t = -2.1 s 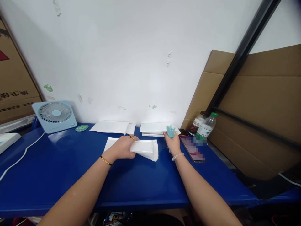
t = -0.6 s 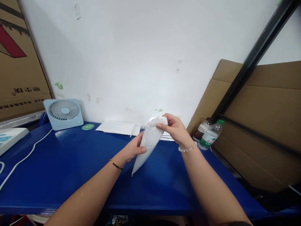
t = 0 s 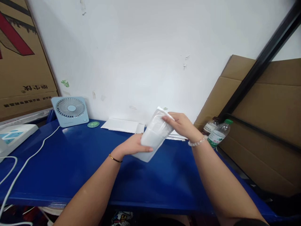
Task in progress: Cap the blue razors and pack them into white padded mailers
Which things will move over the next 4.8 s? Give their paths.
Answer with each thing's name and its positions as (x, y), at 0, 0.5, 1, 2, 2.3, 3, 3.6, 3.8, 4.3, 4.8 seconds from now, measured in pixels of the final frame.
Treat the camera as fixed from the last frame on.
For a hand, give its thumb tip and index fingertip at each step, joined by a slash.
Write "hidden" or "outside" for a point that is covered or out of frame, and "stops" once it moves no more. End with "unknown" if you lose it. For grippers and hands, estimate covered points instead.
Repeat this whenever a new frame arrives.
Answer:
white padded mailer: (154, 135) (124, 122) (125, 122) stops
white padded mailer: (167, 129) (167, 129) (165, 128) (141, 135) (140, 135) (130, 121) (103, 145) (104, 148) stops
bunch of blue razors: hidden hidden hidden hidden hidden (152, 149) (149, 156) (153, 157) (156, 158) (156, 158)
left hand: (151, 148)/(152, 139) (121, 123)/(117, 120) unknown
right hand: (164, 119)/(169, 127) (141, 116)/(140, 121) (172, 132)/(168, 127) (152, 161)/(153, 137) (158, 156)/(152, 139) (150, 154)/(149, 146) (153, 164)/(148, 149) (159, 149)/(154, 143) (163, 156)/(163, 153) (163, 146)/(164, 147)

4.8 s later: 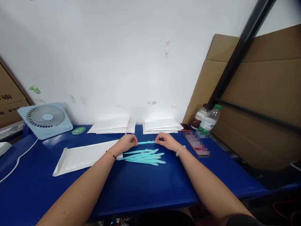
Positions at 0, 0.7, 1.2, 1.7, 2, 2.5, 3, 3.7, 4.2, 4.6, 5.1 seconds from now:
left hand: (139, 144)/(137, 145) (141, 148)/(139, 150) (140, 145)/(139, 141) (143, 146)/(142, 146) (139, 144)/(138, 145) (140, 152)/(139, 153) (141, 145)/(140, 141) (144, 146)/(143, 149) (141, 147)/(143, 141) (145, 147)/(145, 149) (140, 144)/(142, 141)
right hand: (155, 142)/(156, 143) (151, 149)/(153, 149) (155, 153)/(155, 150) (153, 146)/(155, 145) (155, 144)/(157, 144) (149, 151)/(151, 150) (158, 145)/(159, 144) (155, 148)/(157, 147) (155, 159)/(157, 157) (154, 148)/(155, 148) (159, 165)/(161, 160)

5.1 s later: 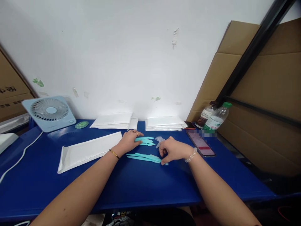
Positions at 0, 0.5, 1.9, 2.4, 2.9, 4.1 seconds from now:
blue razor: hidden (145, 161) (145, 161) (147, 146) (146, 138) (148, 157)
left hand: (142, 141)/(144, 137) (149, 151)/(148, 152) (143, 144)/(143, 142) (149, 148)/(144, 153) (147, 138)/(144, 144) (142, 146)/(142, 147)
right hand: (162, 163)/(164, 158) (159, 150)/(159, 151) (158, 152)/(159, 149) (156, 147)/(157, 148) (162, 131)/(162, 133) (161, 150)/(161, 149)

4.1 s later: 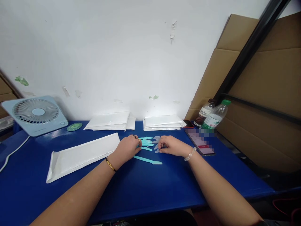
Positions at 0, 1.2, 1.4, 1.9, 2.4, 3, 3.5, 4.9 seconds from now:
blue razor: hidden (146, 150) (147, 149) (147, 158) (141, 157) stops
left hand: (140, 148)/(141, 148) (141, 151)/(140, 152) (141, 150)/(140, 152) (145, 157)/(143, 158) (139, 146)/(138, 147) (143, 147)/(141, 148) (140, 146)/(139, 145) (137, 142)/(136, 141)
right hand: (160, 151)/(160, 150) (158, 148)/(158, 151) (158, 148)/(158, 151) (158, 156)/(157, 158) (158, 149)/(158, 148) (156, 147)/(156, 147) (168, 144)/(167, 143) (166, 144)/(163, 142)

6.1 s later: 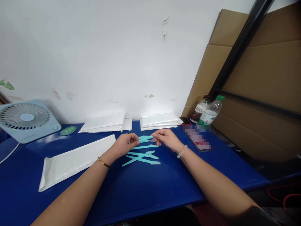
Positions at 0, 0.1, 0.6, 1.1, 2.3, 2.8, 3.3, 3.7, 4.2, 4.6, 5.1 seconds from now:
left hand: (140, 142)/(138, 144) (142, 146)/(139, 148) (135, 144)/(134, 144) (136, 139)/(135, 141) (135, 141)/(131, 147) (137, 140)/(136, 144) (141, 144)/(138, 148) (134, 141)/(133, 142) (138, 141)/(136, 142) (139, 141)/(136, 142) (141, 144)/(138, 145)
right hand: (153, 135)/(153, 138) (152, 138)/(152, 142) (155, 141)/(154, 141) (157, 135)/(156, 136) (159, 138)/(157, 138) (156, 131)/(156, 134) (153, 137)/(153, 140) (157, 136)/(157, 135) (160, 134)/(154, 131) (156, 130)/(159, 132) (150, 137)/(153, 139)

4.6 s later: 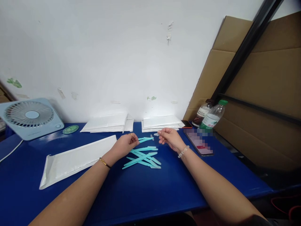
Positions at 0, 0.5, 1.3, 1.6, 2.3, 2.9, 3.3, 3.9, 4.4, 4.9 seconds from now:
white padded mailer: (79, 160) (79, 160) (79, 160) (79, 160) (79, 160) (79, 160) (79, 161) (128, 134) (139, 140) (127, 140)
bunch of blue razors: (142, 157) (142, 157) (142, 157) (142, 157) (145, 155) (153, 148) (167, 135) (166, 131) (163, 132) (167, 128)
left hand: (140, 142)/(137, 143) (142, 145)/(139, 147) (133, 142)/(132, 143) (135, 143)/(134, 144) (140, 159)/(141, 155) (160, 161)/(158, 158) (130, 145)/(127, 135) (115, 119)/(115, 118) (136, 150)/(134, 116) (130, 145)/(137, 129)
right hand: (158, 132)/(160, 134) (151, 139)/(155, 142) (155, 139)/(154, 140) (153, 141)/(150, 142) (150, 159)/(148, 154) (151, 164)/(144, 142) (158, 130)/(157, 134) (155, 133)/(155, 133) (153, 139)/(157, 139) (156, 136)/(157, 130)

